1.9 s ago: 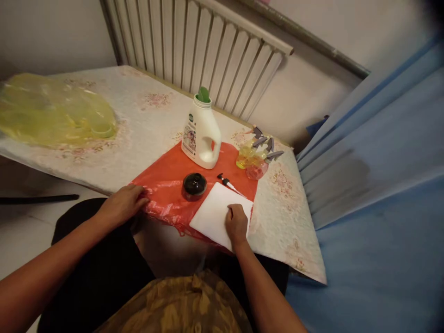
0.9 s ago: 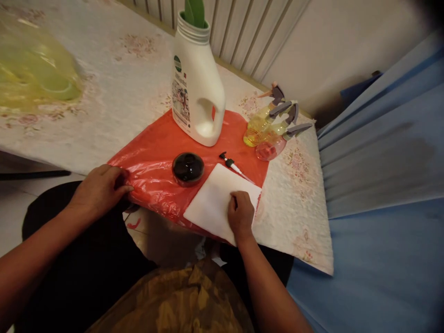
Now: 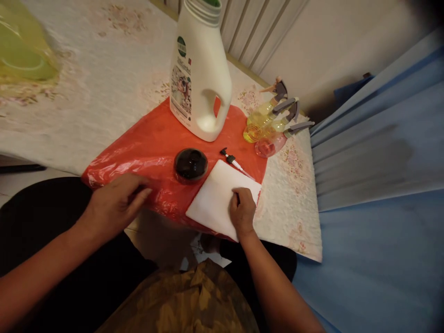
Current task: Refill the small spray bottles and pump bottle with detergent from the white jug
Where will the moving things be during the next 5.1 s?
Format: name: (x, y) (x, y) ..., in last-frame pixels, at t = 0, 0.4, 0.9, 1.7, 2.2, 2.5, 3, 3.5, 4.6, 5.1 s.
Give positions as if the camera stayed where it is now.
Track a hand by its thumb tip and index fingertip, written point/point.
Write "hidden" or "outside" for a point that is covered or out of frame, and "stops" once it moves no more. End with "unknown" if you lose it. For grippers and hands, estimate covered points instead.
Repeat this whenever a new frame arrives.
left hand: (148, 188)/(150, 188) (188, 184)/(190, 186) (193, 189)/(194, 196) (180, 194)/(181, 203) (184, 191)/(185, 197) (183, 187)/(184, 193) (187, 190)/(188, 196) (188, 192)/(188, 198) (172, 186)/(165, 188) (180, 176)/(191, 140)

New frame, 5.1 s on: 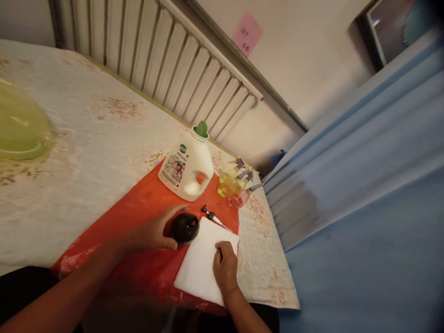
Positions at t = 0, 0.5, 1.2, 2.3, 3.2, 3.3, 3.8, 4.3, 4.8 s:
black pump head with white tube: (210, 215) (210, 215) (207, 214) (224, 198) (194, 219) stops
left hand: (179, 245)/(185, 207) (178, 245)/(192, 214) stops
right hand: (222, 252)/(215, 249) (221, 251)/(215, 248) (210, 217)/(209, 214) (226, 202)/(228, 196) (195, 227)/(192, 215) (195, 227)/(192, 216) (191, 227)/(196, 222) (194, 226)/(191, 217) (192, 227)/(195, 222)

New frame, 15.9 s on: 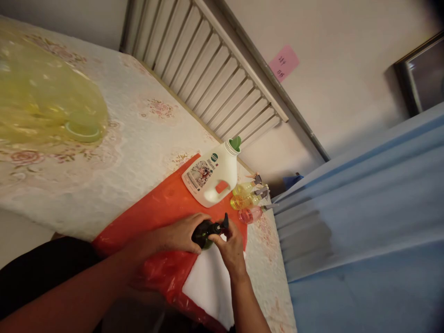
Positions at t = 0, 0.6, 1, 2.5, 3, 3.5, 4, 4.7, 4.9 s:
dark round pump bottle: hidden (202, 235) (202, 235) (210, 238) (211, 241) (208, 238) stops
right hand: (210, 231)/(215, 224) (210, 231)/(215, 226) (211, 232)/(213, 223) (222, 268)/(214, 267) stops

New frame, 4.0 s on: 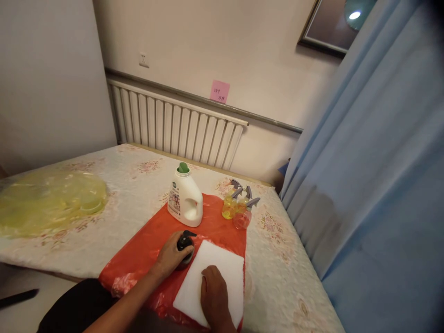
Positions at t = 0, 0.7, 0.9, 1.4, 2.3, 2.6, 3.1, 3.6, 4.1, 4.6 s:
right hand: (209, 278)/(201, 281) (209, 278)/(201, 281) (209, 278)/(201, 281) (209, 278)/(201, 281) (209, 278)/(201, 280) (208, 278)/(201, 281) (208, 278)/(201, 280) (209, 279)/(201, 281) (207, 265)/(203, 263) (186, 244)/(183, 233)

